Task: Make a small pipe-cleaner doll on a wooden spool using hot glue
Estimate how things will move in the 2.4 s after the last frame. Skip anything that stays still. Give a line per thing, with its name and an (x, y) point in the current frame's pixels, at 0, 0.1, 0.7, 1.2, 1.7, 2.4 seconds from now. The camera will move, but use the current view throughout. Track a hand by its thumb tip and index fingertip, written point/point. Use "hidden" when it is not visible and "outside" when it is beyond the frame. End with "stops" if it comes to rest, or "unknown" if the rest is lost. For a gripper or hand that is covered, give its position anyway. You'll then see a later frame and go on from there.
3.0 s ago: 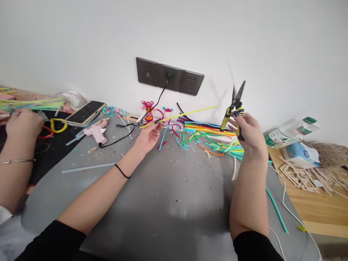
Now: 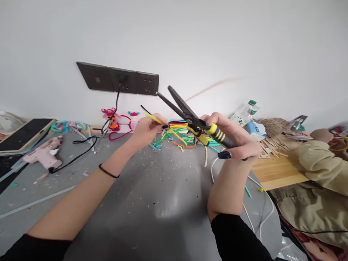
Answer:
yellow pipe cleaner: (167, 129) (169, 131) (138, 133) (146, 123) (150, 127) (150, 132)
black and yellow pliers: (200, 126) (196, 126) (175, 125) (174, 134) stops
white pipe cleaner: (209, 88) (184, 91) hidden hidden hidden hidden
left hand: (167, 125)/(165, 127) (171, 127)/(166, 129) (118, 119)/(116, 117) (121, 127)/(119, 124) (133, 133)/(131, 132) (138, 135)/(135, 135)
right hand: (226, 158)/(212, 133) (218, 154)/(209, 132) (179, 136)/(182, 126) (179, 143)/(175, 131) (139, 131)/(140, 128) (137, 135)/(142, 134)

